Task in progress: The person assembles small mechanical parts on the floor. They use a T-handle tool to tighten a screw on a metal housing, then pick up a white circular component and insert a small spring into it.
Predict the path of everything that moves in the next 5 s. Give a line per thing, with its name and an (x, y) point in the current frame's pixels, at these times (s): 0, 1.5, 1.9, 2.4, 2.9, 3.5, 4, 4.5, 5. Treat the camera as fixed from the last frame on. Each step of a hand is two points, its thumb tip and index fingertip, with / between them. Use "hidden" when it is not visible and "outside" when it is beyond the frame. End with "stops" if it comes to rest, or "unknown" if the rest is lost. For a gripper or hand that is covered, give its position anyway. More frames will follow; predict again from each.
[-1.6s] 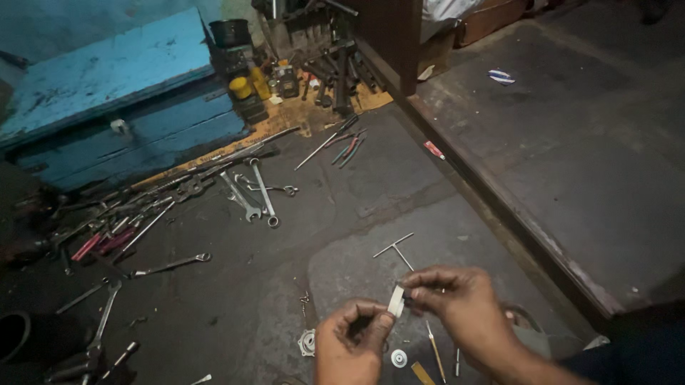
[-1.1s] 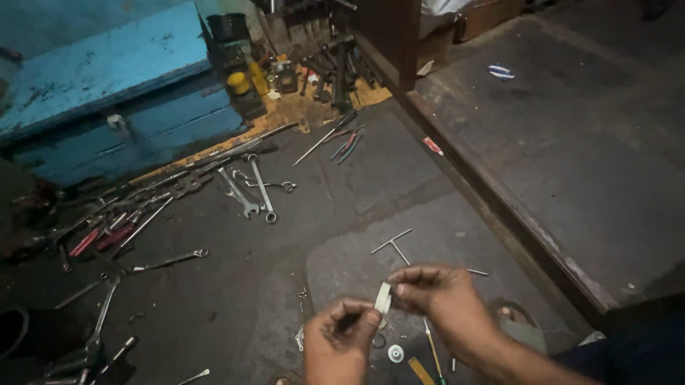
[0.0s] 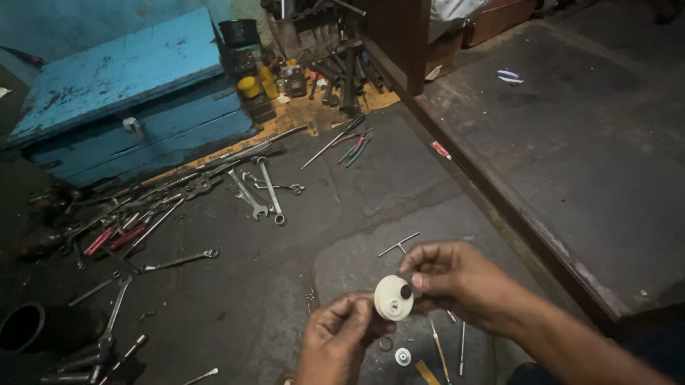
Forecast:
white round plastic component with black knob: (393, 298) (404, 314) (405, 317) (381, 284) (391, 275) (409, 285) (399, 278) (402, 287) (405, 301)
dark scrap of scouring pad: (414, 284) hidden hidden (403, 290) (415, 288) (433, 286) hidden hidden hidden
left hand: (367, 305)/(384, 300) (403, 338)/(399, 329) (400, 329)/(398, 321) (367, 294)/(372, 289) (386, 293)/(386, 287) (401, 299)/(402, 297) (392, 297)/(388, 292) (392, 301)/(394, 296) (401, 313)/(398, 310)
right hand: (407, 281)/(402, 275) (413, 318)/(402, 311) (433, 308)/(407, 303) (406, 296)/(401, 277) (414, 297)/(409, 279) (439, 285)/(434, 270) (421, 321)/(417, 317) (428, 299)/(416, 283) (427, 302)/(421, 284)

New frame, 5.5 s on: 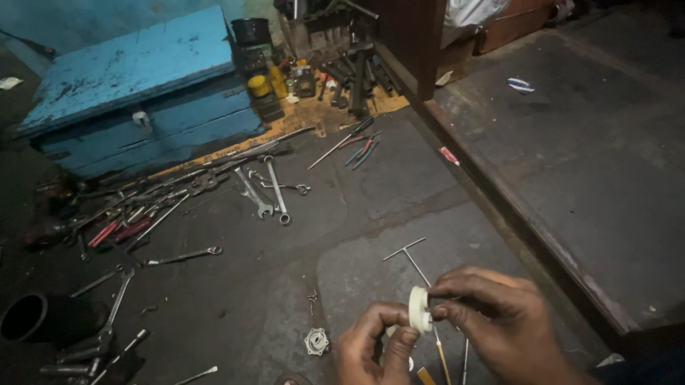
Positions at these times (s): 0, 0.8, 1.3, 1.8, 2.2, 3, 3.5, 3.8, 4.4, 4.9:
white round plastic component with black knob: (420, 309) (413, 302) (412, 297) (407, 294) (407, 294) (399, 295) (401, 298) (411, 301) (405, 300) (392, 290)
dark scrap of scouring pad: (433, 303) (423, 301) (423, 300) (420, 299) (418, 297) (417, 309) (416, 317) (424, 314) (416, 316) (418, 307)
left hand: (417, 324)/(409, 322) (409, 312)/(406, 315) (409, 309)/(405, 308) (401, 311)/(399, 309) (401, 310)/(399, 308) (394, 312)/(393, 306) (395, 316)/(394, 307) (402, 315)/(404, 316) (396, 315)/(399, 312) (382, 302)/(384, 299)
right hand: (441, 311)/(433, 294) (436, 305)/(431, 293) (435, 310)/(428, 296) (434, 306)/(428, 289) (430, 306)/(424, 292) (419, 316)/(414, 302) (424, 323)/(414, 306) (430, 309)/(419, 310) (424, 311)/(417, 312) (424, 302)/(423, 304)

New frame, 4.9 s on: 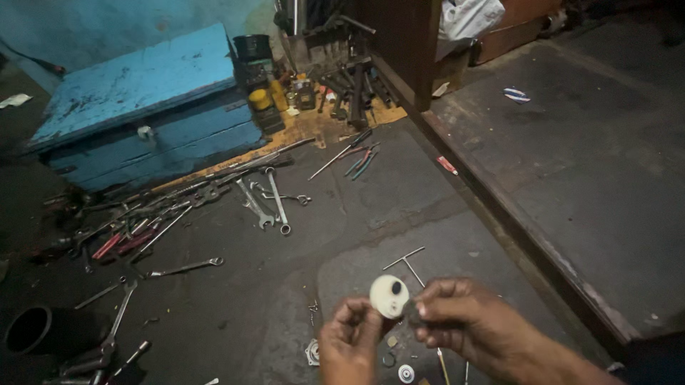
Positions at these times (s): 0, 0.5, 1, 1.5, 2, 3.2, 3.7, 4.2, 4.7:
white round plastic component with black knob: (389, 296) (333, 269) (338, 272) (340, 272) (409, 312) (382, 301) (392, 304) (394, 303) (397, 313)
dark scrap of scouring pad: (413, 312) (425, 330) (419, 331) (419, 323) (423, 309) (428, 315) hidden hidden hidden
left hand: (378, 308)/(381, 305) (326, 290)/(325, 282) (331, 289)/(336, 288) (332, 290)/(336, 285) (397, 328)/(402, 317) (373, 317)/(357, 288) (382, 319)/(359, 290) (388, 324)/(349, 288) (404, 335)/(359, 291)
right hand: (419, 307)/(419, 310) (428, 328)/(429, 327) (422, 327)/(424, 329) (426, 318)/(427, 323) (434, 323)/(430, 308) (438, 325)/(424, 310) (438, 340)/(416, 294) (432, 348)/(407, 301) (426, 349)/(409, 313)

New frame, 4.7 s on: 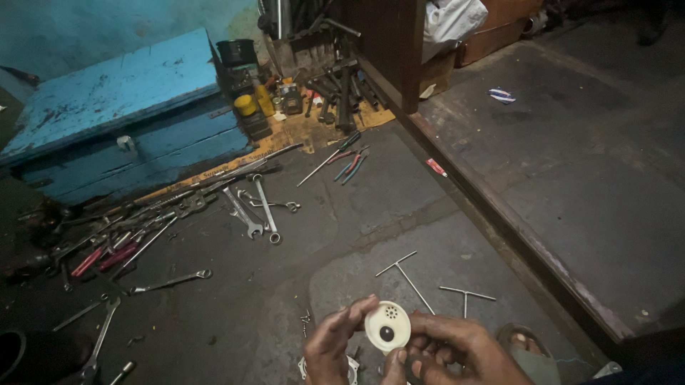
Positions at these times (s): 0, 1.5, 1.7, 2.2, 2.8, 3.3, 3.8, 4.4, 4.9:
white round plastic component with black knob: (387, 326) (368, 338) (370, 336) (389, 331) (395, 333) (411, 335) (405, 334) (390, 321) (377, 305)
dark scrap of scouring pad: hidden hidden hidden hidden hidden (413, 315) (409, 317) (406, 311) (404, 334)
left hand: (395, 348)/(347, 306) (347, 348)/(362, 306) (355, 347)/(363, 306) (382, 356)/(372, 307) (392, 359)/(378, 312) (409, 361)/(399, 316) (405, 350)/(399, 316) (381, 338)/(378, 300) (374, 329)/(360, 286)
right hand: (418, 363)/(400, 326) (433, 321)/(418, 310) (423, 334)/(415, 311) (419, 358)/(406, 330) (417, 355)/(405, 329) (420, 327)/(407, 313) (415, 328)/(409, 328) (411, 318)/(404, 308) (413, 338)/(408, 333)

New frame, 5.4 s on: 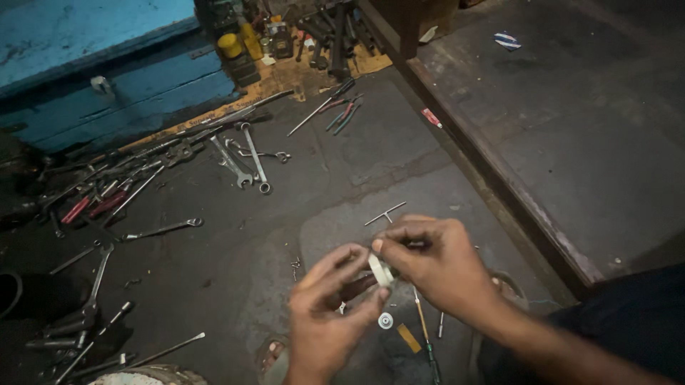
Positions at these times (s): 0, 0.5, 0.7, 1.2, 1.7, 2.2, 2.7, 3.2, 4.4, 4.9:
white round plastic component with black knob: (380, 269) (346, 272) (357, 302) (364, 331) stops
dark scrap of scouring pad: (389, 262) (403, 202) (416, 186) (419, 207) (412, 206) (404, 190) (408, 189) (408, 198) (410, 206) (407, 204)
silver metal pump housing: (335, 309) (335, 309) (335, 309) (335, 309) (335, 309) (335, 309) (324, 295) (323, 303) stops
left hand: (381, 292)/(364, 251) (344, 278)/(341, 256) (351, 301)/(358, 295) (364, 333)/(366, 331) (364, 304)/(363, 306) (360, 269)/(355, 264) (362, 277)/(353, 274) (351, 330)/(351, 327) (359, 334)/(356, 324) (357, 326)/(355, 324)
right hand: (380, 247)/(372, 245) (406, 200)/(402, 202) (425, 175)/(411, 178) (427, 201)/(420, 212) (423, 205)/(416, 216) (416, 193)/(414, 197) (419, 191)/(413, 195) (418, 197)/(417, 204) (422, 206)/(416, 212) (420, 206)/(414, 212)

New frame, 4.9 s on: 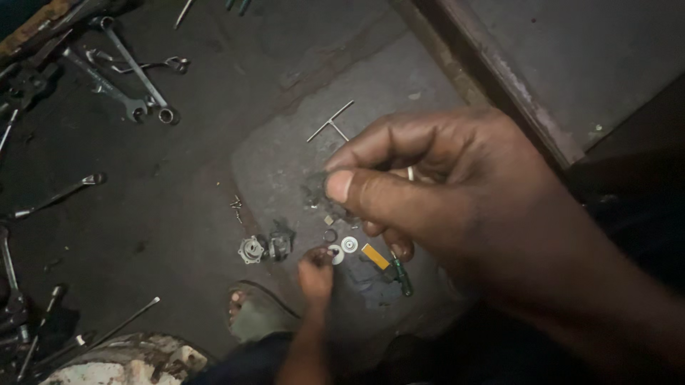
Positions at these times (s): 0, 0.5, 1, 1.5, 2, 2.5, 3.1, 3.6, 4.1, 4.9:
dark scrap of scouring pad: (320, 192) (322, 195) (318, 197) (319, 197) (316, 203) (315, 205) (301, 180) (290, 249) (203, 338) (226, 348)
small black O-ring: hidden hidden hidden hidden hidden hidden (299, 190) (235, 257) (204, 328) (227, 350)
left hand: (328, 254)/(326, 251) (327, 252)/(323, 246) (335, 253)/(328, 251) (323, 249)/(322, 245) (337, 256)/(330, 244) (338, 261)/(333, 250) (300, 190)/(295, 185) (226, 280)/(231, 261) (205, 349)/(222, 326) (228, 368)/(233, 347)
right hand: (343, 195)/(337, 199) (342, 194)/(339, 200) (339, 200)/(333, 209) (341, 200)/(336, 208) (343, 206)/(335, 212) (336, 210)/(331, 213) (320, 184)/(313, 174) (304, 253)/(298, 227) (230, 334)/(207, 316) (233, 362)/(239, 350)

